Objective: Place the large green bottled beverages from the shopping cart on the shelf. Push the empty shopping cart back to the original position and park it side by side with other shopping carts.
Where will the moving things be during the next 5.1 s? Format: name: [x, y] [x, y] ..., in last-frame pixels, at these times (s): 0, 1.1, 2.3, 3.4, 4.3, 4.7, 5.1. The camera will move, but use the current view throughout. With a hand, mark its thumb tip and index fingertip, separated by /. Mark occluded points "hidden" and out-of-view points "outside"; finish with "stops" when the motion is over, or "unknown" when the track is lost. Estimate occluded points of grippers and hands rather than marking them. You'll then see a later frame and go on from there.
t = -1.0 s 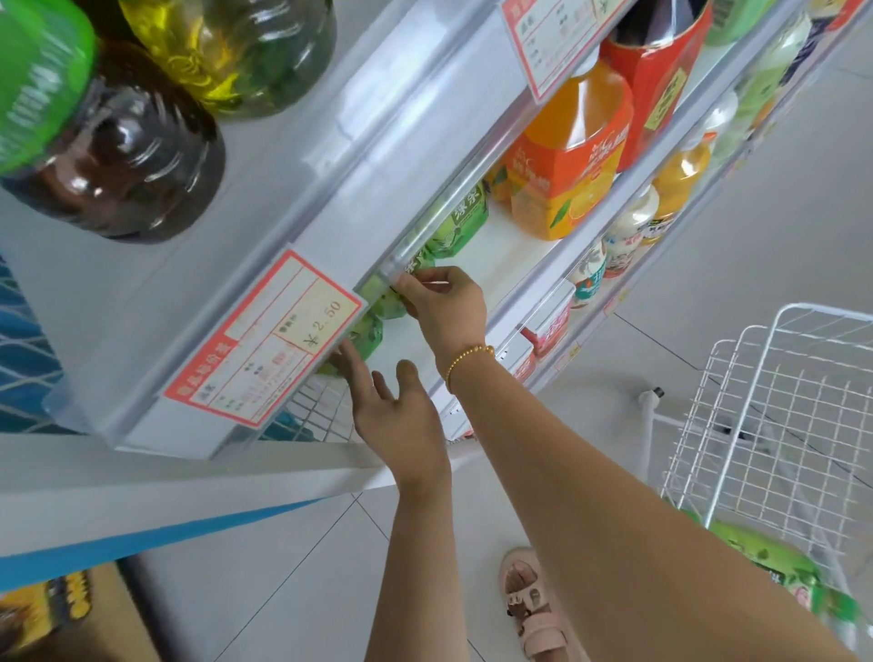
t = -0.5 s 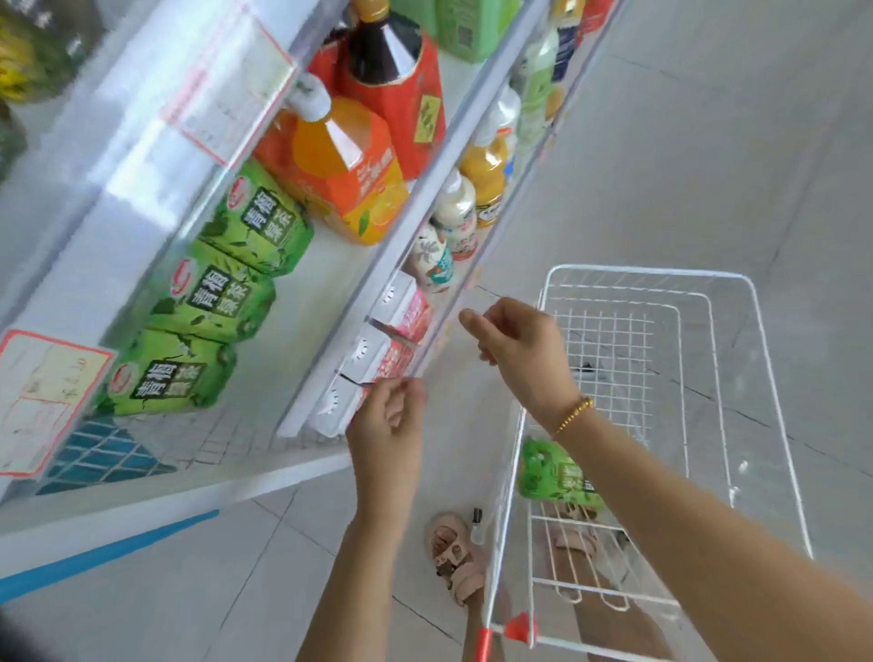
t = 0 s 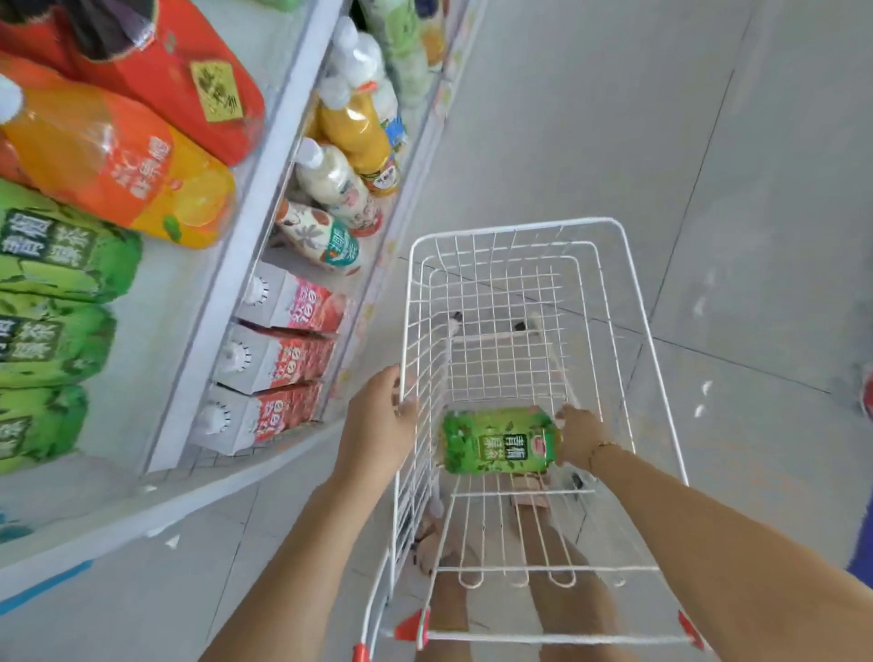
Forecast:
large green plum tea bottle: [499, 441] [473, 407] [172, 422] [72, 276] stops
white wire shopping cart with red handle: [525, 410] [528, 417] [525, 484] [512, 440] [531, 566] [555, 659] outside
left hand: [410, 397]/[415, 378] [404, 408]/[394, 352] [228, 463]/[114, 397] [81, 306]/[60, 299] outside/[439, 660] outside outside
right hand: [555, 449]/[558, 417] [464, 414]/[492, 365] [345, 406]/[364, 294] [400, 405]/[410, 395] [533, 589]/[550, 527] outside outside

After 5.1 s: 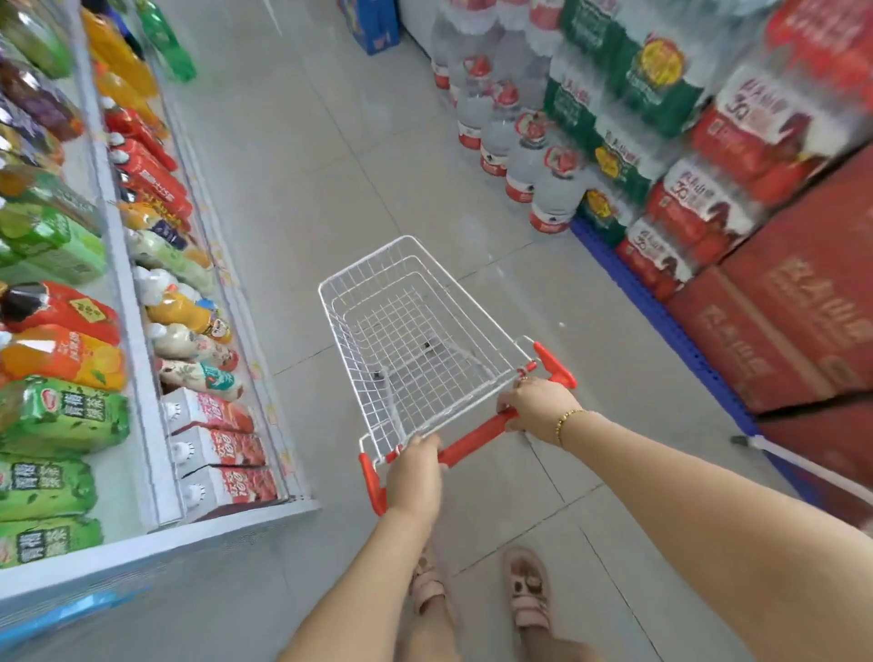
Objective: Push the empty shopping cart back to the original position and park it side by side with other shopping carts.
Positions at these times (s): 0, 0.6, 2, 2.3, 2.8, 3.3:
white wire shopping cart with red handle: [420, 348] [579, 374] [849, 408] outside outside outside
left hand: [437, 464]/[443, 457] [492, 426]/[465, 416] [747, 296]/[738, 276] [812, 294]/[806, 288] outside outside
right hand: [504, 419]/[500, 406] [525, 461]/[531, 457] outside outside outside outside

